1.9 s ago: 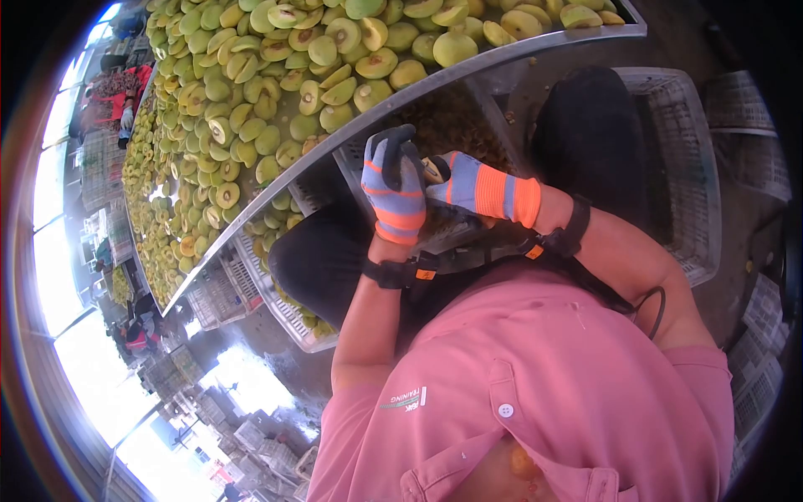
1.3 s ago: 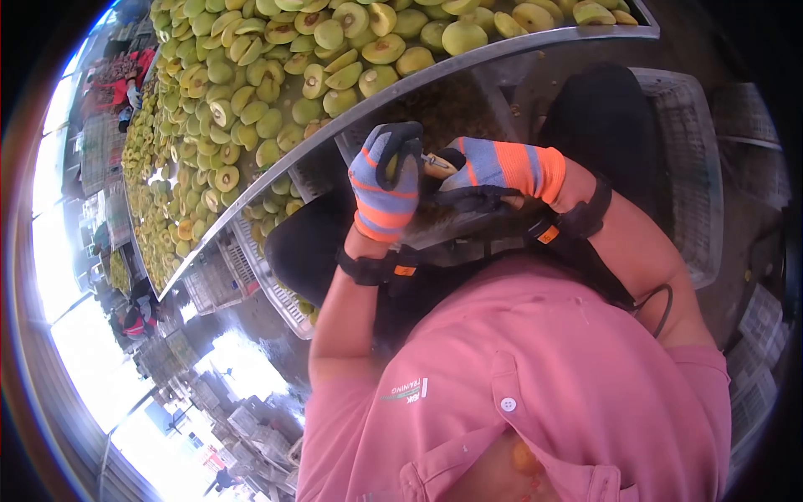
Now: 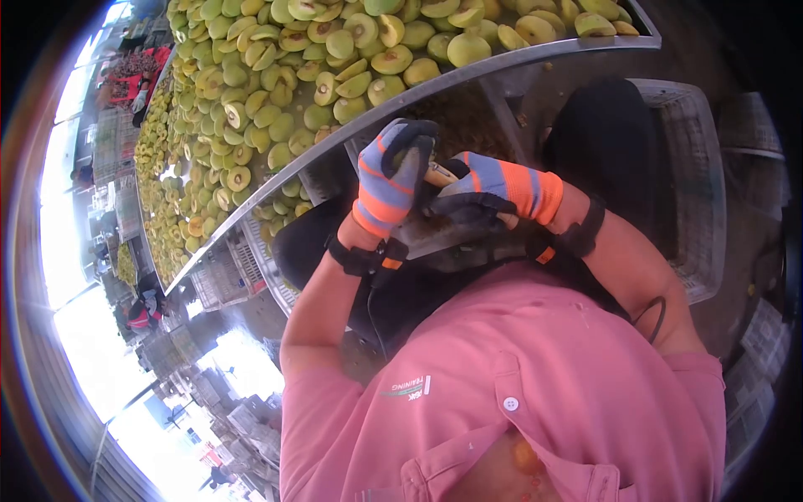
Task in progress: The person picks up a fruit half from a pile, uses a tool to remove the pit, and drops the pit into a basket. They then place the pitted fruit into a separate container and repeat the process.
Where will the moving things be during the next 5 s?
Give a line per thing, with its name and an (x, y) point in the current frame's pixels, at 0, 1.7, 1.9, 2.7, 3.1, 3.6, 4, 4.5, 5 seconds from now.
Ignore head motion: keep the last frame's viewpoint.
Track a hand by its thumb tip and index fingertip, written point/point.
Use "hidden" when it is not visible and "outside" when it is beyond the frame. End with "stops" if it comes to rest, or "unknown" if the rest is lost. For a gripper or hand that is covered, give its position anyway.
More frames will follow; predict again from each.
wooden-handled pitting tool: (440, 176) (434, 182) (445, 149) (425, 170) (436, 174) (417, 158) (424, 162) (435, 134) (433, 110)
green fruit half: (408, 153) (402, 181) (358, 181) hidden hidden hidden hidden hidden hidden
green fruit half: (325, 88) (325, 88) (325, 88) (325, 88) (325, 88) (325, 88) (319, 84) (319, 89) (398, 124)
brown fruit pit: hidden (417, 164) (435, 134) hidden hidden hidden hidden hidden hidden
left hand: (430, 146)/(432, 133) (425, 181)/(412, 159) (366, 178)/(357, 160) (290, 312)/(286, 308) (319, 296)/(304, 298) (217, 219)/(216, 207) (333, 90)/(306, 77) (329, 104)/(308, 69) (387, 128)/(378, 86)
right hand: (435, 208)/(442, 215) (436, 202)/(429, 217) (431, 165)/(429, 178) (417, 185)/(423, 191) (430, 187)/(442, 194) (421, 177)/(420, 171) (428, 177)/(421, 165) (428, 142)/(422, 144) (418, 129)/(415, 148)

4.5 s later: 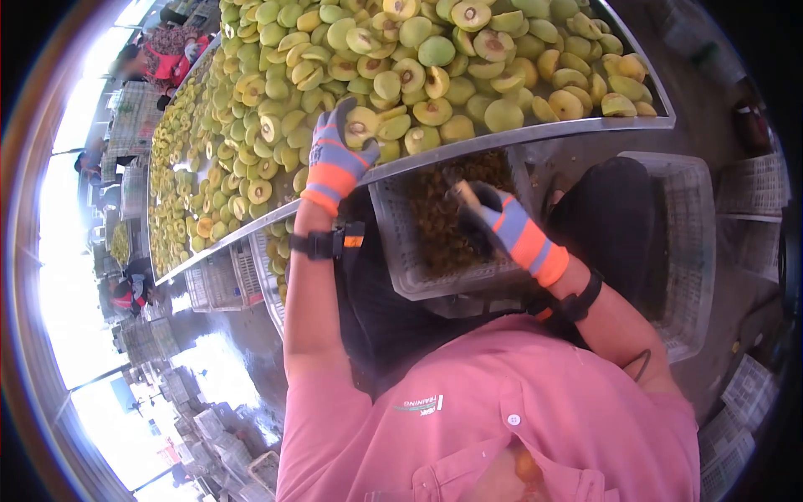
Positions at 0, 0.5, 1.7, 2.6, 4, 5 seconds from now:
wooden-handled pitting tool: (467, 195) (472, 175) (466, 214) (457, 218) (453, 250) (450, 221)
green fruit half: (361, 125) (437, 181) (436, 197) (436, 198) (437, 219) hidden
left hand: (372, 144)/(358, 105) (433, 186)/(429, 144) (454, 190)/(446, 171) (438, 185)/(444, 180) (423, 193)/(452, 199) (240, 256)/(240, 247)
right hand: (461, 201)/(453, 201) (458, 191)/(449, 205) (453, 235)/(451, 232) (447, 243)/(450, 243) (453, 275)/(451, 281) (437, 242)/(441, 245)

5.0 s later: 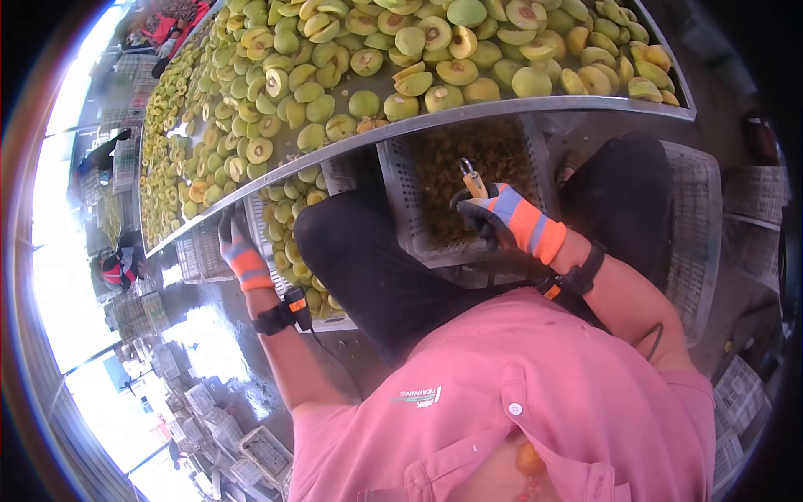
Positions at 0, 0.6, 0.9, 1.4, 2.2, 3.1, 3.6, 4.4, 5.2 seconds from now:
wooden-handled pitting tool: (474, 183) (496, 157) (514, 126) (501, 137) (477, 155) (486, 186) (498, 217) (482, 173) (491, 164)
green fruit half: (414, 83) (423, 80) (484, 122) (468, 147) (454, 149) (474, 165) (483, 203) (255, 228) hidden
left hand: (236, 218)/(236, 208) (422, 92)/(407, 74) (474, 153)/(476, 123) (462, 138)/(470, 128) (444, 129)/(453, 121) (474, 146)/(482, 147) (493, 174)/(499, 181) (250, 219)/(238, 211) (410, 78)/(395, 74)
right hand: (459, 204)/(462, 209) (482, 173)/(475, 177) (503, 132)/(490, 153) (484, 154)/(479, 163) (468, 165)/(460, 167) (479, 215)/(475, 211) (499, 249)/(503, 255) (467, 197)/(469, 199) (483, 185)/(477, 171)

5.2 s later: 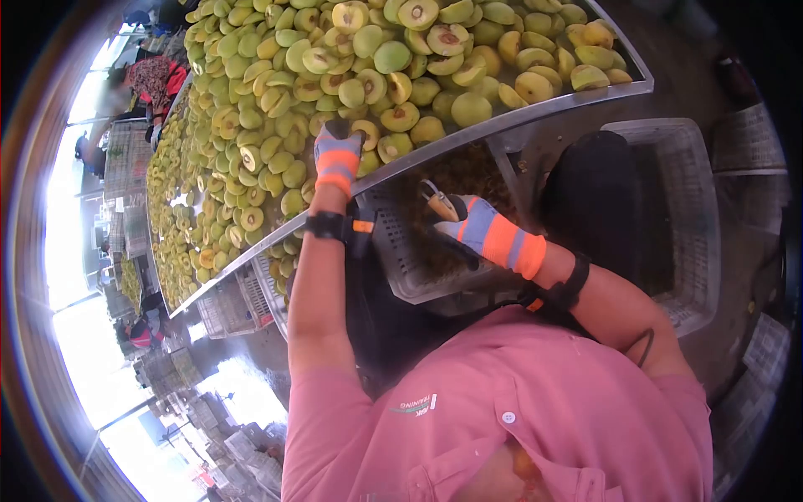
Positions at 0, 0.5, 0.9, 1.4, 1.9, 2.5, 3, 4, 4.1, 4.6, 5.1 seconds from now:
wooden-handled pitting tool: (440, 205) (446, 174) (435, 195) (433, 203) (436, 212) (438, 205) (445, 227) (434, 227) (434, 229) (450, 199) (457, 172)
green fruit half: (364, 133) (413, 187) (395, 200) (413, 196) (416, 207) (422, 201) (430, 224) (268, 284) hidden hidden hidden
left hand: (362, 132)/(350, 130) (396, 174)/(403, 158) (377, 183)/(396, 170) (391, 178)/(410, 175) (396, 181)/(420, 185) (403, 176)/(425, 180) (430, 186)/(440, 204) (263, 272)/(251, 263) (254, 278)/(238, 273) (400, 113)/(365, 116) (400, 114)/(381, 103)
right hand: (434, 227)/(431, 213) (426, 194)/(425, 199) (426, 217)/(422, 199) (430, 224)/(430, 211) (437, 236)/(443, 222) (433, 229)/(436, 218) (451, 252)/(456, 241) (430, 254)/(430, 249) (431, 255)/(429, 246) (440, 224)/(435, 206) (441, 193)/(443, 182)

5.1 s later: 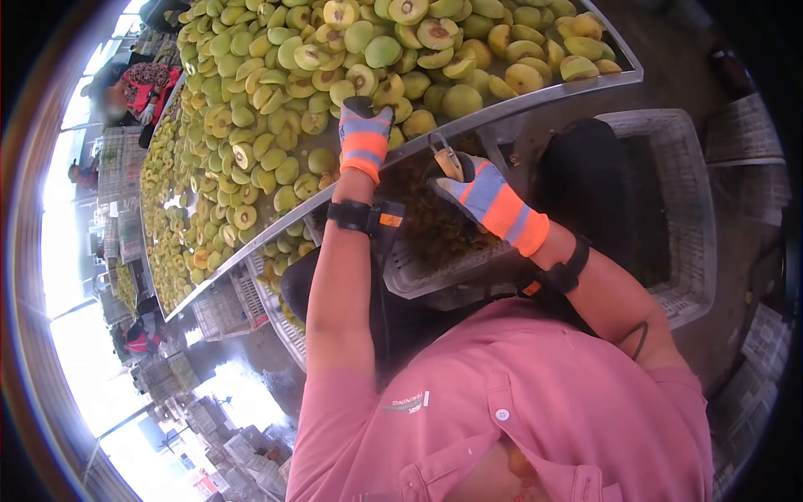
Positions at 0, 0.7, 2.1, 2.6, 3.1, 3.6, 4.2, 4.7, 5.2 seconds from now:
wooden-handled pitting tool: (448, 162) (452, 141) (429, 197) (429, 204) (437, 215) (432, 239) (425, 202) (415, 195) (436, 204)
green fruit half: (386, 92) (417, 150) (405, 192) (412, 187) (407, 200) (412, 217) (312, 237) (398, 208) (300, 254)
left hand: (391, 108)/(372, 97) (402, 147)/(391, 120) (406, 166)/(415, 164) (402, 173)/(414, 170) (406, 193)/(408, 177) (385, 205)/(405, 186) (305, 238)/(314, 214) (393, 211)/(395, 189) (282, 256)/(287, 239)
right hand: (432, 183)/(434, 172) (430, 157)/(430, 163) (427, 222)/(431, 211) (423, 230)/(438, 224) (436, 248)/(454, 234) (436, 263)/(440, 277) (410, 221)/(415, 224) (412, 216)/(423, 196) (433, 218)/(447, 212)

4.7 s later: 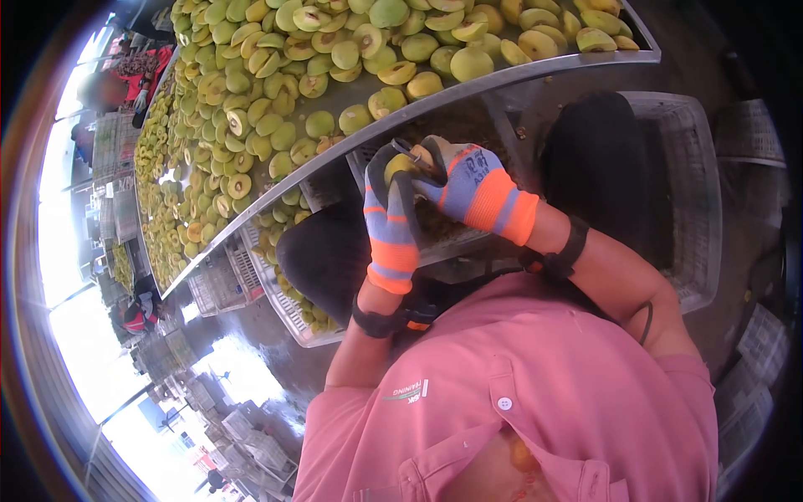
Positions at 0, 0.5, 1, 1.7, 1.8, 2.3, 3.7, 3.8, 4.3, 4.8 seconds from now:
wooden-handled pitting tool: (420, 157) (442, 168) (438, 169) (464, 112) (466, 107) (438, 121) (433, 172) (432, 184) (434, 167) (430, 168)
green fruit half: (403, 168) (295, 218) hidden hidden hidden hidden hidden hidden hidden hidden
green fruit half: (397, 73) (397, 73) (397, 73) (394, 67) (394, 70) (405, 138) (399, 158) (412, 168) (294, 219) (271, 274)
left hand: (397, 173)/(399, 150) (275, 222)/(281, 204) (247, 250)/(244, 247) (401, 66)/(374, 67) (404, 73)/(383, 70) (420, 148)/(393, 110) (405, 142)/(410, 132) (399, 147)/(413, 140) (287, 211)/(287, 195) (256, 274)/(262, 261)
right hand: (417, 179)/(428, 159) (439, 183)/(454, 177) (435, 189)/(445, 175) (443, 125)/(439, 128) (444, 117)/(439, 115) (421, 145)/(416, 143) (427, 195)/(429, 200) (432, 204)/(433, 215) (422, 185)/(426, 193) (417, 194)/(421, 195)

